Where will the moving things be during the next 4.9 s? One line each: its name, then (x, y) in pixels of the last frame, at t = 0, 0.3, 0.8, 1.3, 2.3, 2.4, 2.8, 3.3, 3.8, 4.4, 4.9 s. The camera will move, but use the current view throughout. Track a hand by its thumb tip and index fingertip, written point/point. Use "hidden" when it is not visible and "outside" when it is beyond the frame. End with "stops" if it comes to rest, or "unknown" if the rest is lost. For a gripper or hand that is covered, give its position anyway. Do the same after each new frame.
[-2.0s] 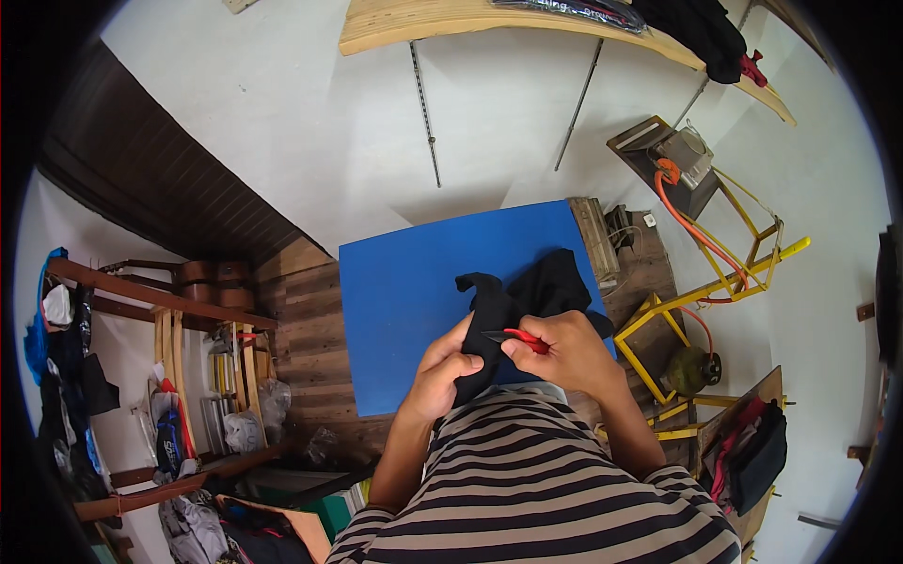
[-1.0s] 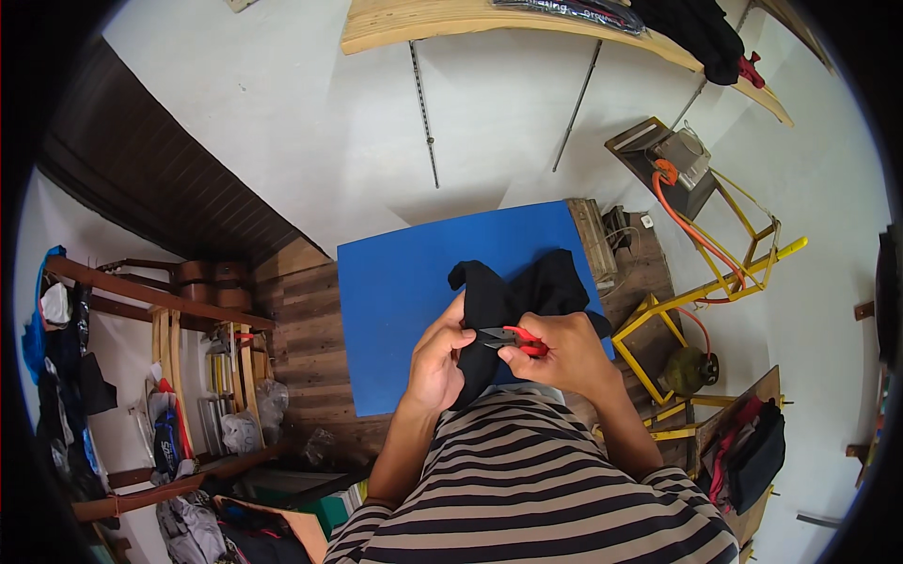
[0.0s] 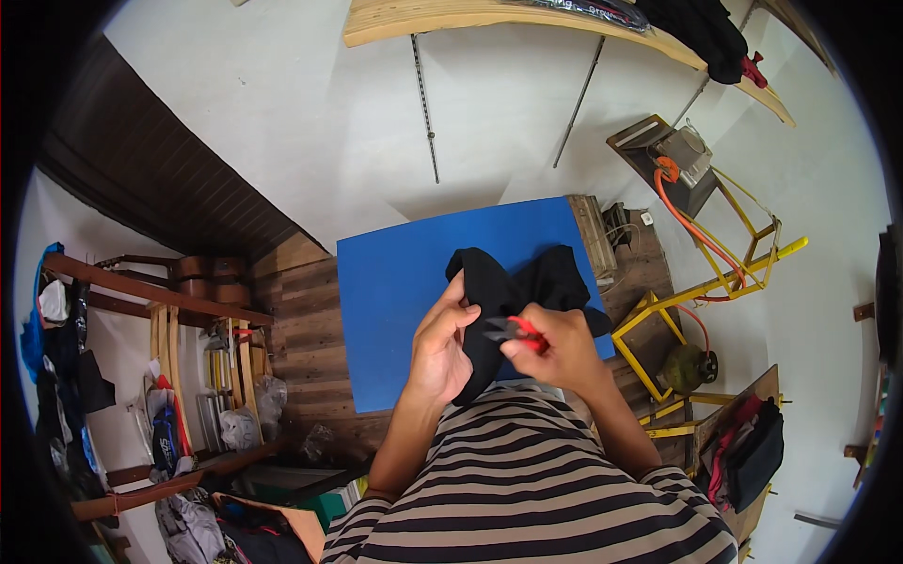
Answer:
black garment: (502, 296) (518, 288) (517, 305) (501, 315) (509, 303) (509, 303) (509, 307) stops
red-handled thread snips: (518, 330) (548, 292) (572, 277) (525, 321) (519, 327) (519, 327) (520, 338) (518, 345) (519, 349) stops
left hand: (472, 310)/(485, 266) (510, 326)/(509, 280) (505, 366)/(505, 334) (480, 360)/(498, 317) (465, 361)/(502, 312) (466, 361)/(502, 311) (472, 366)/(505, 312) (472, 363)/(500, 300) (475, 354)/(498, 287) (476, 339)/(494, 276) (467, 326)/(490, 275)
right hand: (497, 348)/(527, 340) (510, 307)/(533, 311) (531, 279)/(557, 291) (512, 333)/(531, 323) (504, 340)/(528, 336) (504, 342)/(528, 338) (510, 353)/(536, 350) (507, 358)/(535, 351) (508, 364)/(537, 354) (507, 366)/(532, 356) (506, 367)/(528, 356)

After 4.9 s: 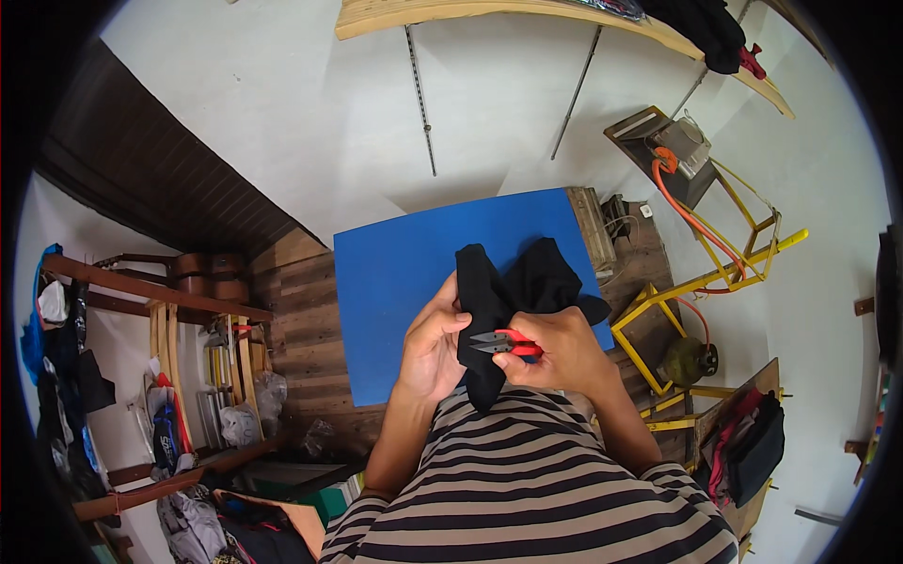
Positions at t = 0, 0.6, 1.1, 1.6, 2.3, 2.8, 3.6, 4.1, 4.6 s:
black garment: (499, 300) (505, 281) (511, 309) (492, 325) (492, 328) (493, 306) (496, 303) (500, 301) (507, 301)
red-handled thread snips: (509, 343) (525, 289) (561, 268) (524, 309) (525, 314) (515, 324) (514, 331) stops
left hand: (461, 316)/(484, 265) (489, 321)/(492, 259) (498, 359)/(504, 332) (478, 355)/(498, 320) (471, 361)/(498, 311) (460, 353)/(496, 303) (464, 345)/(497, 288) (467, 339)/(499, 280) (469, 331)/(495, 272)
right hand: (502, 357)/(524, 346) (493, 303)/(507, 314) (525, 272)/(536, 287) (512, 321)/(528, 305) (510, 320)/(532, 316) (501, 333)/(521, 327) (501, 338)/(523, 330) (503, 346)/(527, 335) (504, 347)/(529, 337)

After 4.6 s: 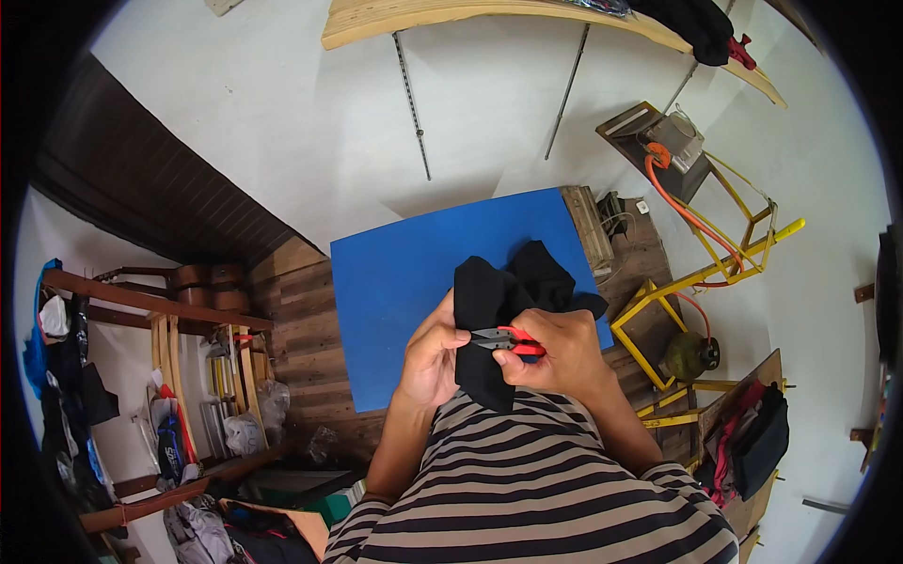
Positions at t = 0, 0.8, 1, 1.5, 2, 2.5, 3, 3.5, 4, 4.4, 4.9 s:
red-handled thread snips: (509, 340) (508, 351) (508, 356) (550, 294) (556, 265) (511, 301) (510, 306) (507, 319) (501, 329) (503, 334) (505, 341)
left hand: (462, 334)/(488, 275) (462, 326)/(486, 269) (461, 324)/(485, 267) (508, 353)/(509, 299) (468, 347)/(486, 318) (436, 333)/(471, 298) unknown
right hand: (499, 350)/(523, 338) (498, 363)/(521, 348) (496, 368)/(520, 351) (505, 303)/(532, 302) (517, 270)/(543, 276) (501, 309)/(517, 304) (499, 314)/(516, 311) (493, 326)/(513, 324) (488, 338)/(508, 339) (489, 344)/(508, 343) (490, 353)/(512, 343)

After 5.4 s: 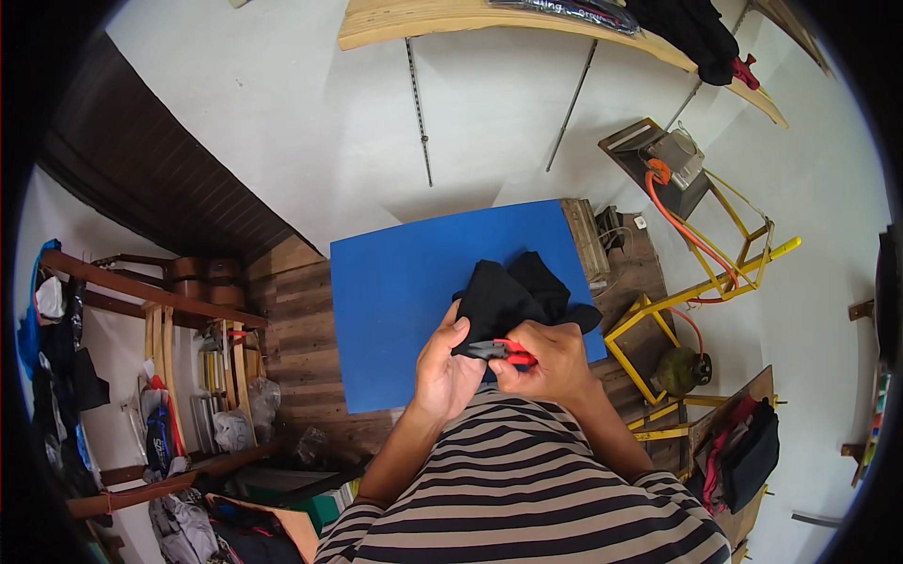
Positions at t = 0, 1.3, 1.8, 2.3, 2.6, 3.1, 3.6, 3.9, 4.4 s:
black garment: (508, 302) (562, 335) (533, 341) (555, 320) (567, 313) (556, 319) (530, 336) (519, 352) (515, 370)
red-handled thread snips: (505, 351) (675, 288) (636, 256) (718, 255) (764, 253) (653, 255) (585, 271) (574, 279) (545, 295)
left hand: (458, 321)/(489, 289) (543, 321)/(546, 298) (515, 305)/(495, 299) (502, 356)/(486, 349) (455, 360)/(450, 351) (406, 350)/(405, 340) (503, 305)/(492, 325) (499, 328)/(497, 352) (503, 334)/(522, 336)
right hand: (491, 361)/(517, 350) (618, 316)/(649, 289) (572, 275)/(609, 256) (668, 257)/(697, 246) (734, 237)/(749, 237) (605, 262)/(628, 248) (529, 283)/(562, 277) (521, 297)/(541, 288) (502, 318)/(535, 308)

